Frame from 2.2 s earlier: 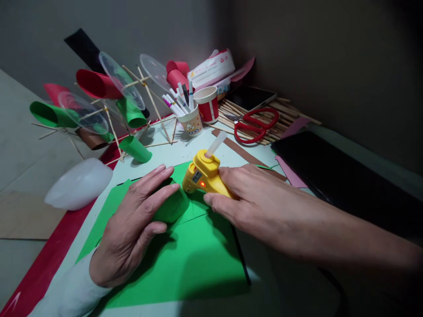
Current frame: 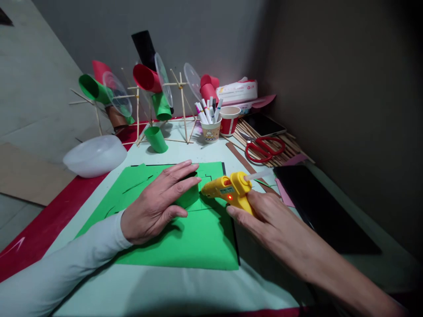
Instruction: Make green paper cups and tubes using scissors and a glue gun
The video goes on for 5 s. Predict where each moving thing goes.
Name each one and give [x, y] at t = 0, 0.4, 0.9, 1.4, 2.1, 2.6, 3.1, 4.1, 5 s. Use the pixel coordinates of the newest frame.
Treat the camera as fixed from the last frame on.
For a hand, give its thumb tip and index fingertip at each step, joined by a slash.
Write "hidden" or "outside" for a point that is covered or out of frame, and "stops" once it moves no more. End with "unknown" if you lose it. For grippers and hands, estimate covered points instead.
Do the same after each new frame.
yellow hot glue gun: [231, 189] [233, 188] [231, 189] [234, 192] [234, 197] [231, 208] [229, 210] [225, 214] [227, 213]
left hand: [188, 216]/[204, 180] [188, 215]/[204, 180] [189, 215]/[204, 180] [189, 216]/[204, 180] [185, 222]/[203, 180] [186, 224]/[201, 182] [183, 218]/[204, 182] stops
right hand: [235, 203]/[231, 213] [233, 203]/[233, 215] [236, 206]/[235, 218] [236, 207]/[238, 222] [239, 214]/[237, 226] [237, 221]/[244, 246] unknown

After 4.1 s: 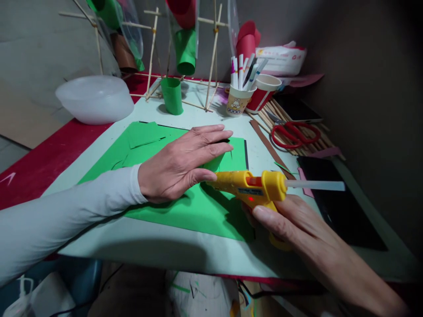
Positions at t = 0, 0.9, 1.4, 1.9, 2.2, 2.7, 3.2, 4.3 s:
yellow hot glue gun: [254, 189] [258, 189] [262, 187] [265, 185] [265, 184] [269, 182] stops
wide green paper cup with flat base: [211, 160] [213, 160] [214, 159] [215, 159] [216, 159] [220, 160] stops
left hand: [217, 183]/[238, 151] [218, 185]/[244, 152] [219, 186]/[241, 150] [219, 184]/[242, 150] [219, 183]/[241, 150] [220, 183]/[247, 150] [218, 184]/[247, 150] [219, 185]/[243, 151]
right hand: [253, 204]/[263, 230] [260, 204]/[264, 227] [264, 200]/[271, 223] [270, 199]/[280, 226] [267, 200]/[283, 225] [270, 200]/[272, 219] [270, 194]/[279, 219] [267, 193]/[285, 222]

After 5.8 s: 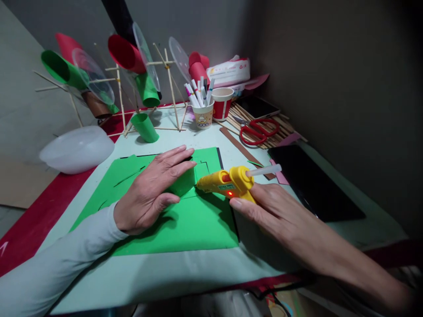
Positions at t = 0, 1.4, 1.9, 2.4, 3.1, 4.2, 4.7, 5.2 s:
yellow hot glue gun: [232, 185] [223, 147] [218, 152] [217, 155] [221, 161] [270, 122] [271, 119] [271, 117]
wide green paper cup with flat base: [182, 178] [193, 173] [192, 173] [192, 174] [192, 173] [173, 174] [162, 177] [137, 160]
right hand: [235, 197]/[244, 214] [224, 156]/[231, 172] [221, 158]/[226, 176] [224, 169]/[221, 183] [240, 185]/[226, 187] [262, 123]/[260, 143] [263, 121]/[261, 145] [263, 120]/[261, 141]

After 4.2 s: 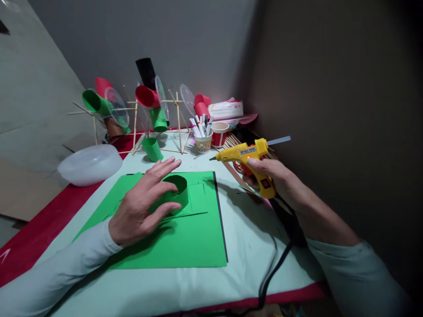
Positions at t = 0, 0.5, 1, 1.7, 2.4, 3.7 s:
yellow hot glue gun: [251, 158] [253, 156] [253, 155] [252, 156] [249, 158] [231, 167]
wide green paper cup with flat base: [174, 194] [166, 195] [150, 181] [163, 201] [163, 203] [170, 191]
left hand: [177, 201]/[179, 195] [160, 194]/[163, 200] [144, 173]/[146, 179] [144, 191]/[157, 202] [149, 188]/[160, 203] [158, 202]/[168, 196]
right hand: [245, 160]/[245, 173] [246, 158]/[247, 174] [246, 157]/[246, 172] [245, 158]/[248, 173] [242, 159]/[244, 174] [226, 172]/[233, 196]

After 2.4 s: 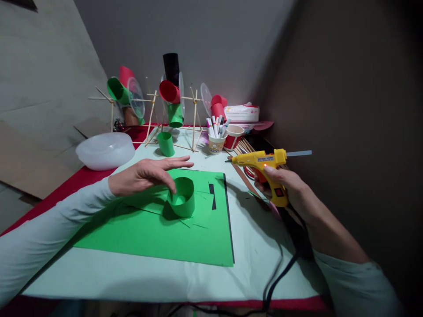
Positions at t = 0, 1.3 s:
yellow hot glue gun: [268, 166] [248, 172]
wide green paper cup with flat base: [181, 197] [185, 186]
left hand: [171, 182]/[177, 197] [173, 195]/[183, 191]
right hand: [260, 166]/[259, 180] [243, 176]/[246, 200]

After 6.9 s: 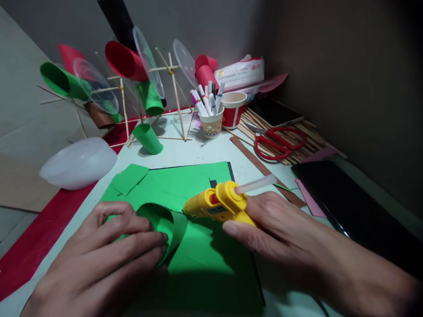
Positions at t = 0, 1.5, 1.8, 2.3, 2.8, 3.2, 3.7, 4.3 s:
yellow hot glue gun: [221, 207] [229, 206] [230, 212] [233, 218] [239, 222] [239, 224] [235, 206] [225, 196]
wide green paper cup with flat base: [163, 231] [165, 221] [164, 221] [161, 225] [161, 227] [161, 225] [164, 222] [167, 222]
left hand: [138, 252]/[168, 258] [152, 243]/[165, 240] [158, 247]/[163, 241] [165, 252]/[168, 243] [165, 254]/[167, 247] [165, 256]/[167, 242] [158, 249]/[166, 241] [151, 241]/[169, 243]
right hand: [225, 215]/[249, 243] [232, 223]/[261, 244] [248, 241]/[262, 254] [247, 279]/[267, 260] [240, 260]/[254, 259] [239, 264]/[254, 264] [231, 226]/[278, 244] [223, 210]/[245, 231]

